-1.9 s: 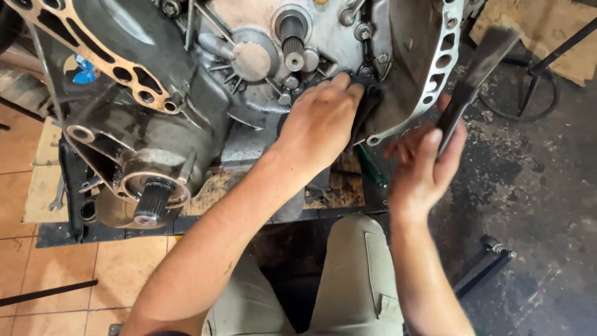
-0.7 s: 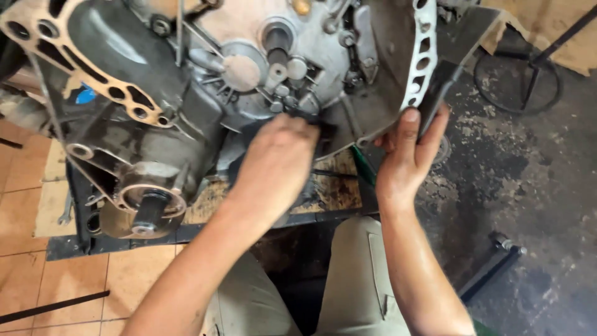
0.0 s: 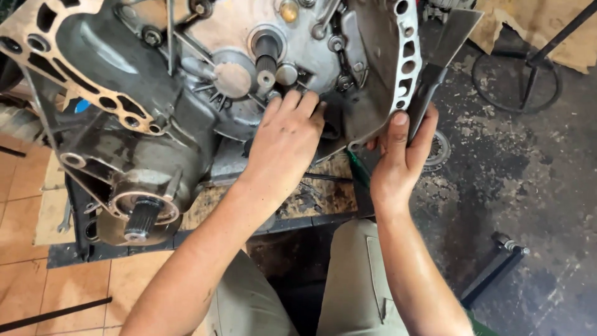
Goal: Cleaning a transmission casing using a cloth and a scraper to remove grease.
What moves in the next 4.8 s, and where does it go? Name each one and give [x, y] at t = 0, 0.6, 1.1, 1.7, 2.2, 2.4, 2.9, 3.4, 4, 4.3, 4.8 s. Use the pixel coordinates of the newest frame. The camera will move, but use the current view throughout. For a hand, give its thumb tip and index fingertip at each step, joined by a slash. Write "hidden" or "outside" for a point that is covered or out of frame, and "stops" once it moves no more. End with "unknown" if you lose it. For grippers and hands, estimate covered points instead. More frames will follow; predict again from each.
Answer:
dark gray cloth: [328, 126] [332, 83] [336, 100] [339, 107] [302, 124] [322, 107] [345, 112] [341, 108] [320, 99] [332, 104] [339, 100]
black-handled metal scraper: [436, 72] [430, 77] [431, 72] [430, 73] [433, 73] [434, 73] [433, 76] [438, 81] [437, 136] [438, 148] [439, 152]
left hand: [322, 124]/[322, 115] [328, 101]/[336, 81] [325, 112]/[333, 81] [321, 120]/[328, 102] [317, 129]/[320, 124] [322, 135]/[330, 119] [333, 127]/[341, 108] [335, 121]/[334, 127] [327, 122]/[336, 92] [335, 107]/[348, 73] [346, 116]/[349, 109]
right hand: [405, 118]/[402, 98] [403, 119]/[403, 99] [403, 116]/[401, 96] [404, 116]/[402, 95] [405, 115]/[405, 95] [404, 116]/[405, 95] [405, 116]/[405, 95] [419, 128]/[415, 105] [422, 184]/[417, 154] [427, 194]/[420, 163] [427, 200]/[419, 169]

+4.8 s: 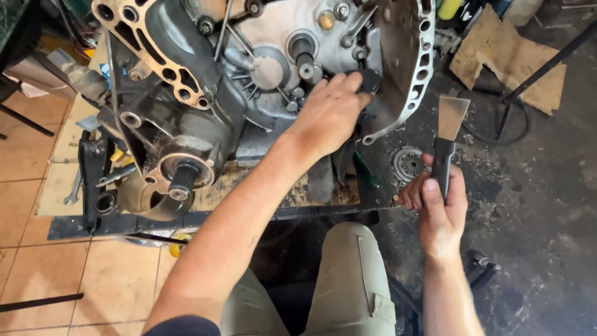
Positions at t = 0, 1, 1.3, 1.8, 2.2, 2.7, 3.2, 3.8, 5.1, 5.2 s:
dark gray cloth: [359, 98] [366, 93] [359, 129] [394, 74] [392, 111] [395, 27] [397, 26] [409, 14] [378, 63] [376, 84]
black-handled metal scraper: [446, 145] [455, 154] [447, 152] [462, 163] [517, 101] [531, 65] [517, 78] [524, 78] [523, 85] [522, 86]
left hand: [364, 113]/[367, 108] [358, 94]/[375, 78] [368, 93]/[379, 90] [379, 29]/outside [374, 101]/[393, 70] [422, 57]/[405, 7] [439, 61]/outside [435, 47]/outside [454, 107]/[392, 29] [438, 117]/[390, 52]
right hand: [433, 185]/[427, 160] [437, 191]/[433, 167] [433, 192]/[429, 168] [443, 202]/[438, 176] [469, 123]/[469, 114] [473, 84]/[479, 65] [458, 93]/[471, 60] [465, 96]/[449, 85] [470, 94]/[479, 72] [471, 95]/[468, 82]

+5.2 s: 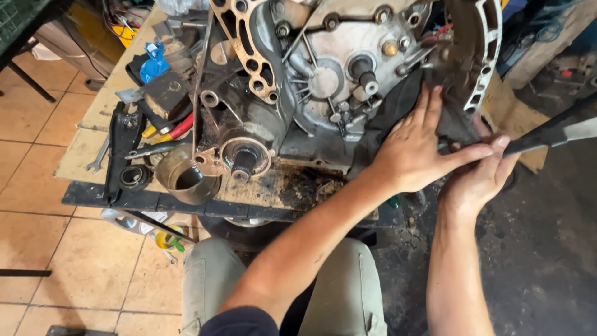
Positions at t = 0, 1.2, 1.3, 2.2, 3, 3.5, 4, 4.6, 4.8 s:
dark gray cloth: [424, 112] [367, 142] [353, 145] [428, 206] [402, 235] [399, 220] [405, 158] [406, 167] [405, 167]
black-handled metal scraper: [550, 137] [413, 192] [399, 190] hidden hidden hidden hidden hidden hidden
left hand: [486, 150]/[437, 87] [387, 180]/[387, 150] [371, 176]/[377, 152] [445, 219]/[464, 177] [383, 210]/[383, 193] [404, 186]/[403, 169] [407, 130]/[419, 113] [419, 122]/[425, 102] [417, 124]/[414, 108]
right hand: [504, 137]/[501, 126] [414, 206]/[416, 208] [406, 199]/[412, 195] [416, 229]/[428, 200] [436, 220]/[430, 215] [419, 202]/[425, 192] [439, 102]/[441, 89] [421, 185]/[423, 172] [415, 185]/[419, 179]

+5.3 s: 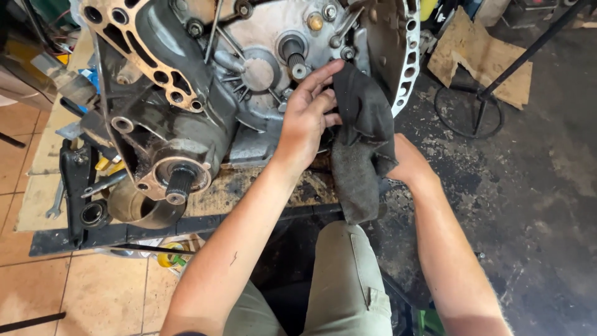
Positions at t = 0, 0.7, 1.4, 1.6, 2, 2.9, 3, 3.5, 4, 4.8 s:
dark gray cloth: [362, 135] [376, 171] [353, 148] [356, 133] [346, 116] [363, 86] [362, 88] stops
black-handled metal scraper: hidden [499, 136] [406, 157] [384, 162] hidden hidden hidden hidden hidden hidden
left hand: [332, 92]/[339, 62] [397, 140]/[406, 123] [383, 81]/[382, 73] [388, 62]/[388, 51] [382, 145]/[409, 139] [353, 145]/[358, 100] [355, 152]/[353, 100] [362, 153]/[353, 109] [359, 149]/[353, 109] [356, 150]/[353, 118]
right hand: [373, 156]/[383, 158] [447, 153]/[455, 141] [432, 158]/[418, 122] [386, 181]/[385, 147] [392, 158]/[395, 176] [372, 104]/[381, 113] [372, 99]/[380, 108] [379, 97]/[392, 112] [371, 96]/[383, 105] [374, 95]/[383, 95]

